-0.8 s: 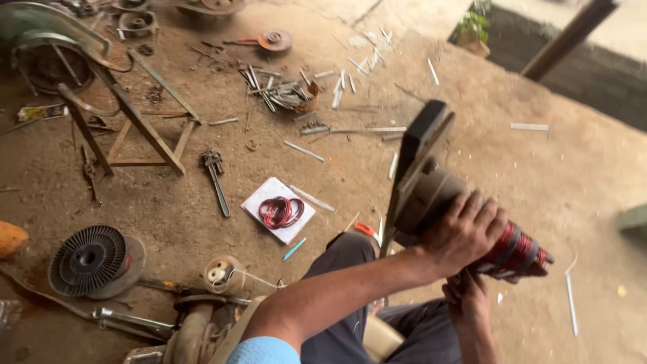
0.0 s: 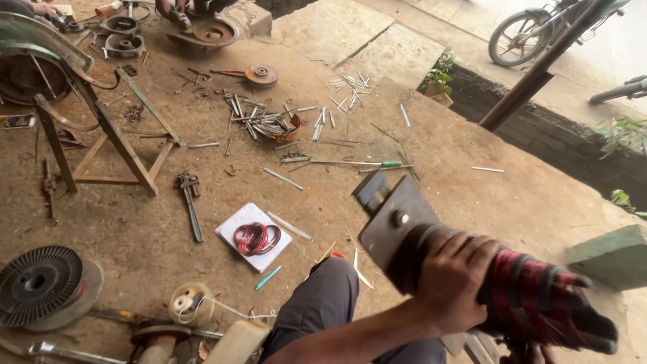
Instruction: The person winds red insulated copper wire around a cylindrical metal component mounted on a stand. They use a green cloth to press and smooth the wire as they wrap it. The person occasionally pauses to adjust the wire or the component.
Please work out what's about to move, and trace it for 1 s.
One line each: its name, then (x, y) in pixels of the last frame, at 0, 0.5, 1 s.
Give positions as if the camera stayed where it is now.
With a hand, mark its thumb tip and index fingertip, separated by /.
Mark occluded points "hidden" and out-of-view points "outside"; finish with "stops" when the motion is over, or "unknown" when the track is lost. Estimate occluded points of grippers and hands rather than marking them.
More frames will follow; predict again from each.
metal coil winding jig with red copper wire: (475, 278) (391, 303) (375, 326)
left hand: (484, 295)/(495, 241) (405, 314)/(400, 266) (376, 341)/(371, 281)
right hand: (523, 321)/(519, 308) (463, 344)/(460, 333) outside

